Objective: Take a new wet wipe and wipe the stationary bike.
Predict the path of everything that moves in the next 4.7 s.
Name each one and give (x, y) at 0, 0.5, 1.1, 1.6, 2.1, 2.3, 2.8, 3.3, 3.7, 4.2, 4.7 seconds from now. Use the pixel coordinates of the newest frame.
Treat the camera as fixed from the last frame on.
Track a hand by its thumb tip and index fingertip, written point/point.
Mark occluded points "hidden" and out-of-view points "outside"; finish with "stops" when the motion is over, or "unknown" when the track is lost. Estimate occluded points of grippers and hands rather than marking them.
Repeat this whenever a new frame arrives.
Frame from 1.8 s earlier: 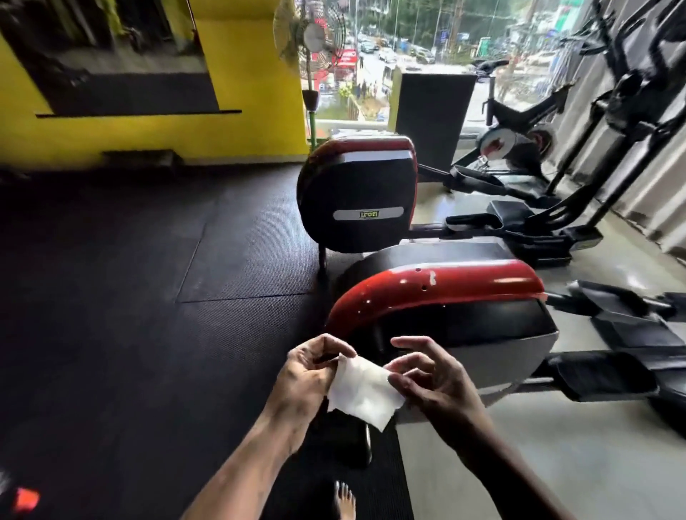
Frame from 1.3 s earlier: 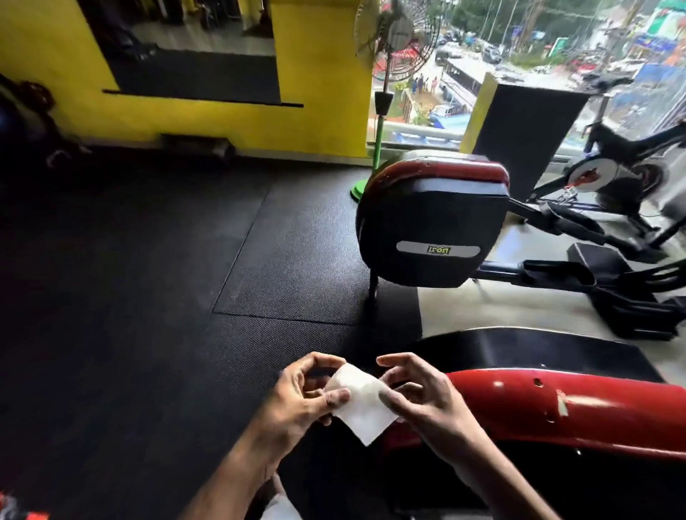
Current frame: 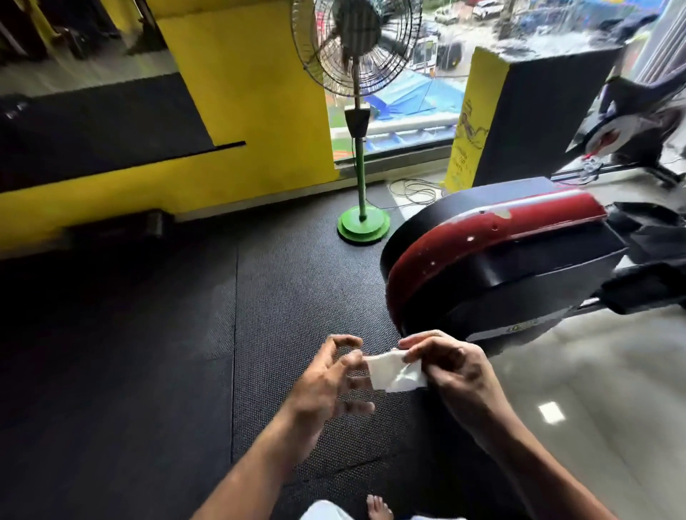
white wet wipe: (394, 371) (337, 213) (411, 131) (451, 88) (506, 50) (539, 58) (616, 31) (657, 26) (645, 12) (631, 21) (631, 22)
left hand: (360, 349)/(365, 345) (329, 207)/(330, 210) (380, 133)/(383, 133) (430, 86)/(434, 88) (517, 34)/(516, 38) (549, 36)/(549, 34) (589, 30)/(589, 25) (612, 35)/(608, 27) stops
right hand: (422, 368)/(404, 358) (342, 212)/(344, 200) (413, 125)/(416, 130) (454, 75)/(454, 90) (507, 53)/(510, 45) (538, 61)/(549, 50) (615, 37)/(620, 19) (656, 33)/(659, 20) (653, 13)/(650, 9) (637, 21)/(632, 23) (637, 22)/(632, 21)

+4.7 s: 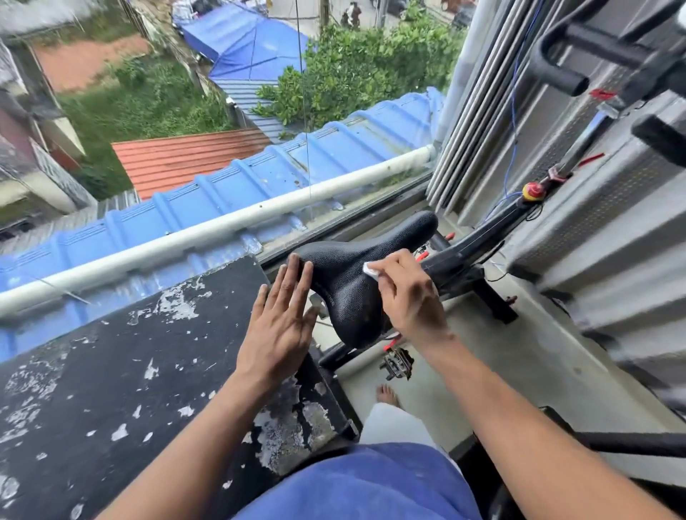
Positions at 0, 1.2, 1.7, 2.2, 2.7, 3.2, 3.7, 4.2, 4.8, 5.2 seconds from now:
white wet wipe: (371, 269) (388, 234) (404, 220) (404, 225) (317, 267) (352, 267) (363, 251) (373, 237) (408, 231) (375, 253)
left hand: (314, 306)/(306, 263) (350, 286)/(319, 251) (361, 298)/(327, 271) (363, 296)/(336, 271) (368, 315)/(326, 303) (365, 315)/(323, 311) (364, 314)/(322, 313) (365, 315)/(323, 314) (315, 247)/(297, 230) (321, 241)/(318, 219)
right hand: (384, 273)/(372, 265) (400, 224)/(383, 229) (401, 223)/(396, 224) (417, 217)/(406, 228) (320, 257)/(318, 272) (363, 258)/(363, 272) (291, 257)/(287, 276) (378, 235)/(377, 239) (419, 235)/(411, 234) (384, 256)/(381, 253)

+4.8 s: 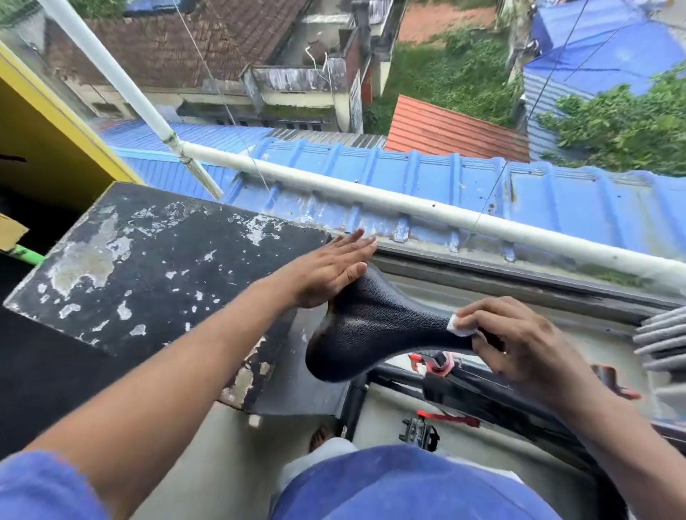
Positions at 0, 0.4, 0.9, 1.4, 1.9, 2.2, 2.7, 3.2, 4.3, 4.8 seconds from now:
white wet wipe: (461, 326) (403, 316) (440, 337) (485, 362) outside outside outside outside outside outside
left hand: (363, 264)/(371, 240) (370, 263)/(393, 244) (367, 268)/(393, 254) (375, 271)/(391, 254) (552, 410)/(621, 380) outside outside outside outside outside
right hand: (472, 342)/(459, 332) (408, 326)/(410, 320) (315, 355)/(308, 348) (488, 379)/(493, 354) outside outside outside outside outside outside

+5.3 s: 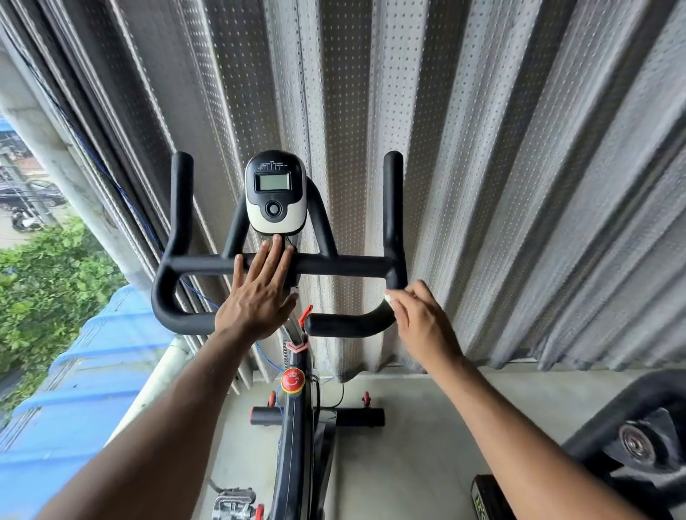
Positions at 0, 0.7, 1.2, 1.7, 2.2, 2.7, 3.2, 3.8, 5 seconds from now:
white wet wipe: (388, 298) (406, 291) (409, 277) (402, 318) (389, 327) (387, 332) (370, 372) (316, 313) hidden
left hand: (293, 293)/(285, 246) (323, 279)/(334, 243) (314, 279)/(335, 244) (315, 278)/(335, 243) (312, 279)/(333, 244) (313, 280)/(335, 243) (301, 287)/(309, 245) (264, 286)/(255, 248) (258, 286)/(253, 248)
right hand: (394, 297)/(390, 295) (412, 301)/(406, 288) (411, 278)/(411, 268) (395, 316)/(398, 305) (379, 310)/(375, 307) (381, 319)/(381, 307) (379, 371)/(367, 356) (330, 305)/(317, 311) (315, 311)/(311, 331)

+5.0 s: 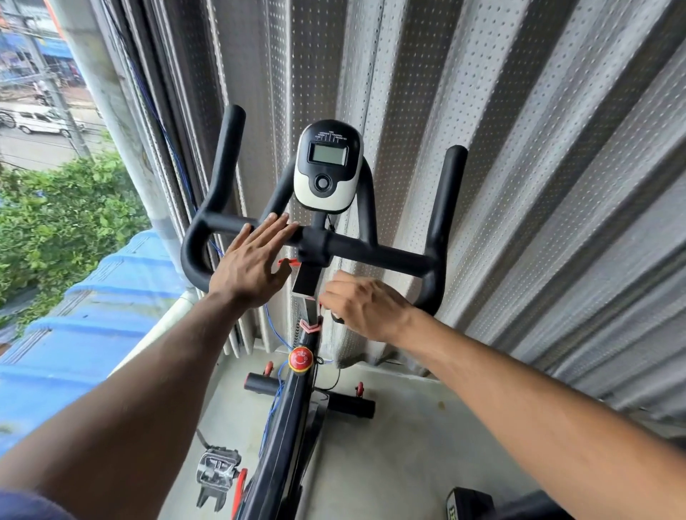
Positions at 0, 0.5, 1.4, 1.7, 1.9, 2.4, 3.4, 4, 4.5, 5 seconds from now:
white wet wipe: hidden (376, 344) (421, 327) (435, 322) (467, 279) (434, 236) (453, 147) (439, 172) (442, 158) (445, 144)
left hand: (291, 260)/(292, 220) (291, 260)/(292, 219) (285, 266)/(292, 222) (296, 263)/(293, 221) (343, 260)/(338, 212) (393, 251)/(383, 213) (389, 250)/(380, 197) (388, 246)/(372, 194) (384, 245)/(372, 196) (382, 243)/(371, 196)
right hand: (346, 297)/(340, 318) (398, 341)/(389, 351) (406, 328)/(413, 310) (434, 325)/(439, 313) (468, 282)/(464, 275) (439, 231)/(435, 227) (464, 142)/(461, 147) (461, 163)/(461, 176) (434, 247)/(432, 262) (457, 141)/(450, 141)

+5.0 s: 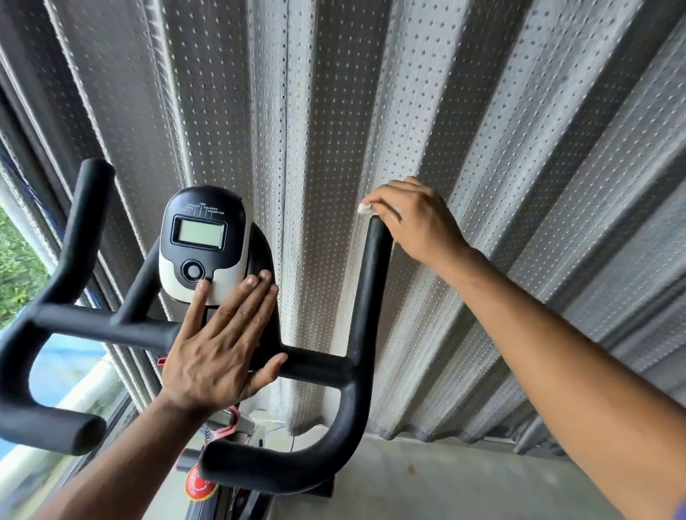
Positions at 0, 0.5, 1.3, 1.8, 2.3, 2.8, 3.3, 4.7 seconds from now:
white wet wipe: (367, 208) (398, 221) (353, 289) hidden hidden hidden (382, 279) (356, 346)
left hand: (282, 342)/(264, 281) (279, 341)/(263, 282) (277, 340)/(263, 281) (277, 340)/(262, 281) (276, 339)/(262, 281) (276, 341)/(264, 281) (276, 340)/(263, 282) (191, 383)/(190, 306)
right hand: (380, 205)/(373, 204) (384, 224)/(385, 211) (376, 285)/(357, 286) (373, 256)/(355, 249) (360, 290)/(347, 284) (373, 289)/(352, 285) (384, 283)/(382, 269) (371, 350)/(361, 343)

